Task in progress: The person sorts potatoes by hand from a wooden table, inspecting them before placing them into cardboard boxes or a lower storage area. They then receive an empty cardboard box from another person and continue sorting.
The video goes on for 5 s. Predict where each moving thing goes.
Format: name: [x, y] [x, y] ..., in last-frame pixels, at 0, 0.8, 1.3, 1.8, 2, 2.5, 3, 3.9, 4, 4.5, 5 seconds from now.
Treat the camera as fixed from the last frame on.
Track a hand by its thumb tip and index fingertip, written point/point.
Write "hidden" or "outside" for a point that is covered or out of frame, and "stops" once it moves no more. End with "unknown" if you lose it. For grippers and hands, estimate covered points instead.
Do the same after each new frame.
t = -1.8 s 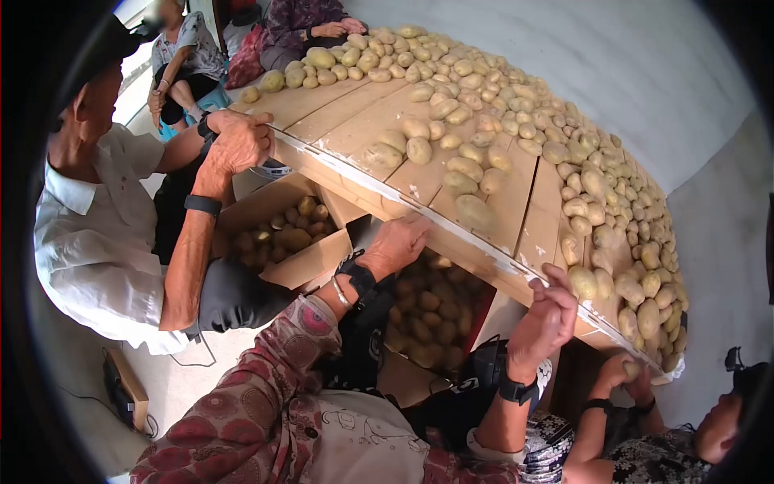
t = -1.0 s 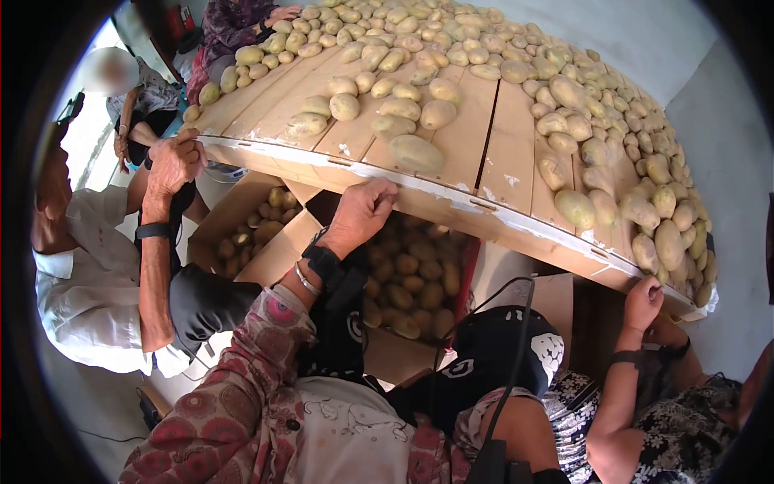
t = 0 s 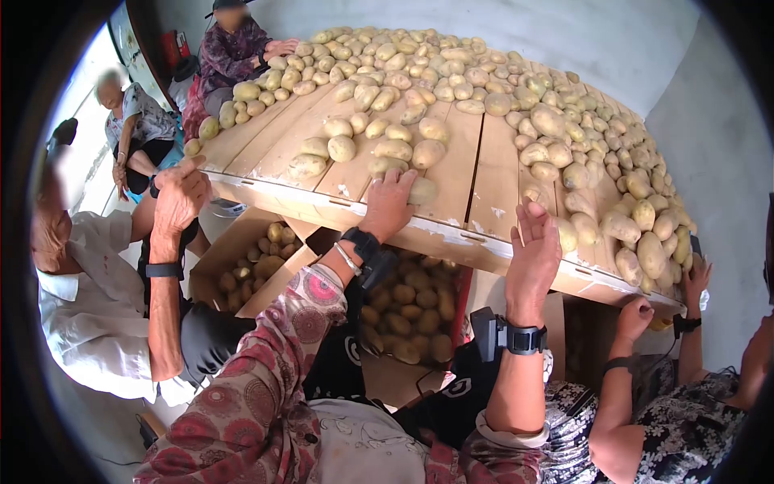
large oval potato: [417, 190] [396, 264] [401, 280] [405, 281] [392, 270] [428, 305] [397, 313] stops
oblong yellow-green potato: [387, 166] [387, 166] [387, 166] [387, 166] [387, 166] [387, 166] [387, 166] [387, 166] [387, 166] [405, 174] [414, 177]
left hand: [411, 207]/[414, 175] [384, 258]/[393, 252] [381, 262]/[393, 280] [394, 276]/[398, 278] [379, 264]/[385, 263] [323, 247]/[326, 242] [300, 238]/[303, 237] [306, 242]/[307, 242] [307, 244]/[307, 242] [302, 247]/[300, 243] [312, 249]/[310, 247]
right hand: [555, 220]/[532, 206] [407, 239]/[395, 242] [407, 250]/[394, 261] [412, 256]/[402, 263] [398, 274]/[392, 256] [417, 304]/[426, 289] [417, 281]/[418, 264] [381, 197]/[383, 186] [375, 172]/[380, 158] [386, 190]/[398, 175] [403, 186]/[417, 165]

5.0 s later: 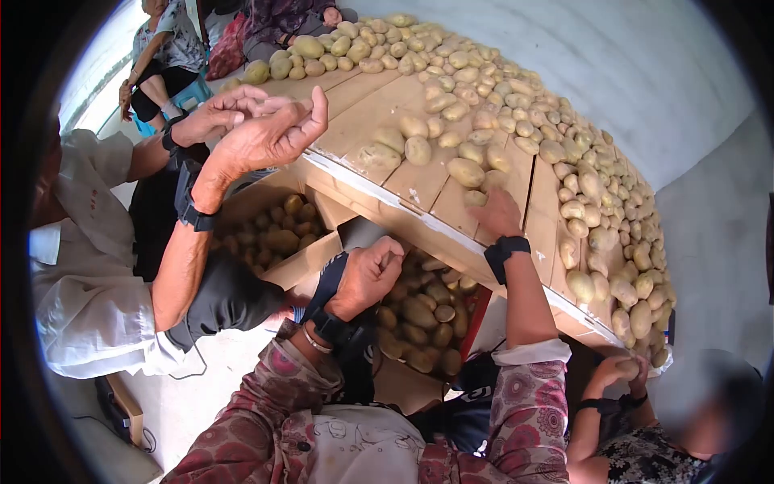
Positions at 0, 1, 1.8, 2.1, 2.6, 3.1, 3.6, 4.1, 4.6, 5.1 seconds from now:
oblong yellow-green potato: [476, 201] [466, 303] [446, 289] [452, 285] [451, 284] [451, 279] [454, 295] [451, 293] stops
left hand: [398, 259]/[396, 256] [454, 307]/[465, 269] [444, 283]/[444, 278] [450, 291]/[450, 277] [451, 290]/[449, 279] [449, 296]/[448, 271] [448, 310]/[450, 285] [451, 309]/[453, 284] [444, 296]/[448, 279] [442, 297]/[448, 283]
right hand: [474, 210]/[490, 194] [505, 274]/[462, 288] [474, 297]/[461, 277] [483, 279]/[463, 276] [484, 276]/[461, 279] [467, 297]/[473, 273] [479, 282]/[454, 286] [469, 287]/[459, 281] [451, 282]/[453, 281] [464, 273]/[451, 277]

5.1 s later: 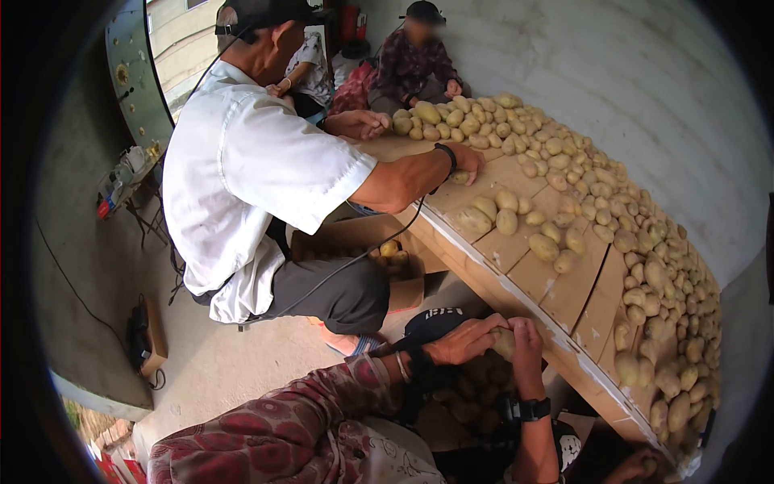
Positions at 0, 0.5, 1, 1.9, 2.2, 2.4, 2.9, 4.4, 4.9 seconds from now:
oblong yellow-green potato: [504, 342] [493, 299] [516, 350] hidden hidden hidden hidden hidden hidden
left hand: [498, 335]/[506, 328] [477, 293]/[491, 293] [492, 324]/[499, 316] [479, 306]/[484, 304] [454, 306]/[469, 299] [446, 301]/[462, 295] [453, 300]/[466, 295] [467, 317]/[472, 316] [465, 312]/[475, 309]
right hand: [521, 322]/[510, 325] [562, 324]/[549, 319] [526, 344]/[522, 336] [575, 344]/[572, 343] [574, 336]/[569, 341] [568, 328]/[567, 327] [574, 241]/[588, 234] [532, 254]/[548, 252] [535, 259]/[558, 252]

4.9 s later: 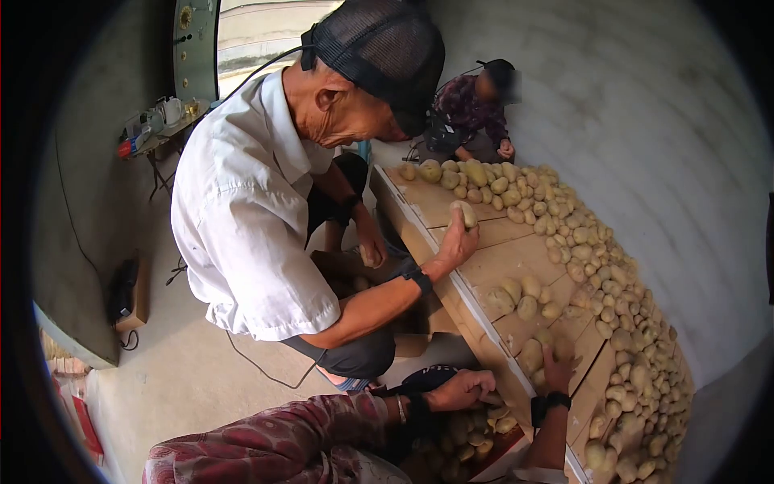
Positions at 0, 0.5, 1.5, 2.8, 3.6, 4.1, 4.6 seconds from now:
plump tan potato: [541, 378] [547, 401] [509, 411] [506, 406] [505, 406] [510, 417] [508, 412]
left hand: [477, 390]/[488, 389] [477, 387]/[487, 387] [502, 431]/[513, 395] [494, 421]/[506, 398] [492, 423]/[505, 399] [509, 433]/[520, 405] [501, 424]/[517, 402]
right hand: [545, 350]/[565, 345] [538, 400]/[559, 391] [543, 394]/[524, 405] [532, 389]/[519, 391] [530, 389]/[518, 391] [536, 403]/[520, 405] [533, 406]/[519, 403]

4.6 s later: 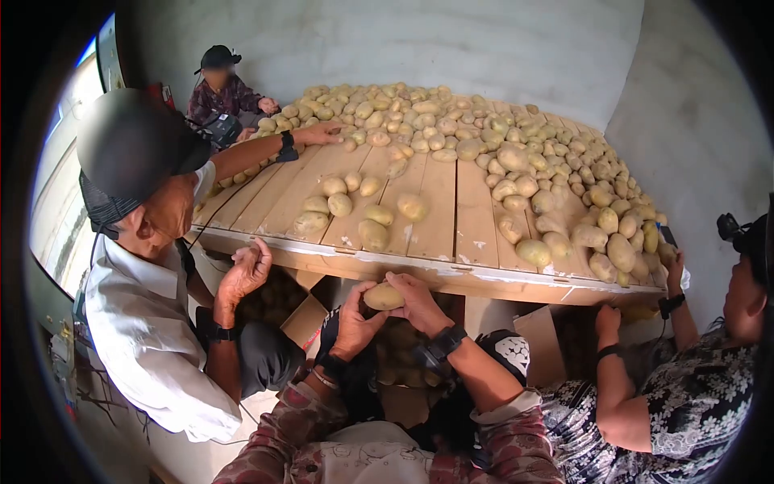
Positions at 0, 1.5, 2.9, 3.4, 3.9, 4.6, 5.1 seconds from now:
plump tan potato: [385, 296] [373, 299] [370, 295] [394, 292] [377, 307] [398, 301] [402, 281]
left hand: [387, 311]/[376, 284] [379, 300]/[382, 288] [375, 294]/[379, 284] [387, 299]/[386, 279] [401, 316]/[392, 282] [402, 318]/[399, 283] [378, 293]/[382, 272]
right hand: [391, 274]/[384, 281] [382, 302]/[381, 291] [376, 300]/[378, 290] [396, 274]/[400, 272] [371, 304]/[374, 293] [395, 278]/[398, 276] [408, 264]/[394, 273]

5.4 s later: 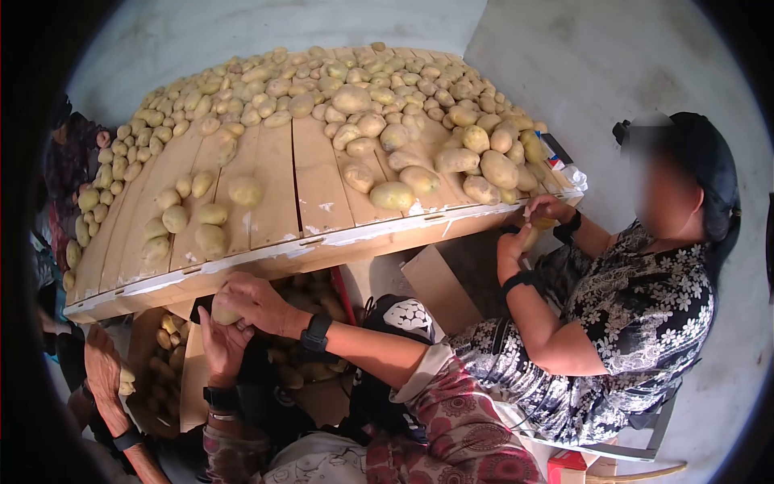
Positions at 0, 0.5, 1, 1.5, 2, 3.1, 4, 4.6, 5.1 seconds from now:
plump tan potato: [227, 307] [237, 301] [241, 305] [230, 307] hidden [238, 314] [251, 318] [272, 260] [309, 325]
left hand: [204, 304]/[232, 293] [212, 306]/[230, 294] [225, 317]/[231, 288] [210, 308]/[233, 289] [217, 307]/[234, 289] [219, 306]/[240, 298] [227, 317]/[241, 295] [185, 310]/[206, 290] [170, 326]/[187, 303]
right hand: [227, 287]/[225, 291] [254, 264]/[245, 279] [235, 282]/[236, 287] [219, 314]/[215, 297] [214, 307]/[216, 274] [223, 294]/[224, 298] [257, 280]/[248, 310] [270, 256]/[262, 244] [298, 327]/[299, 319]

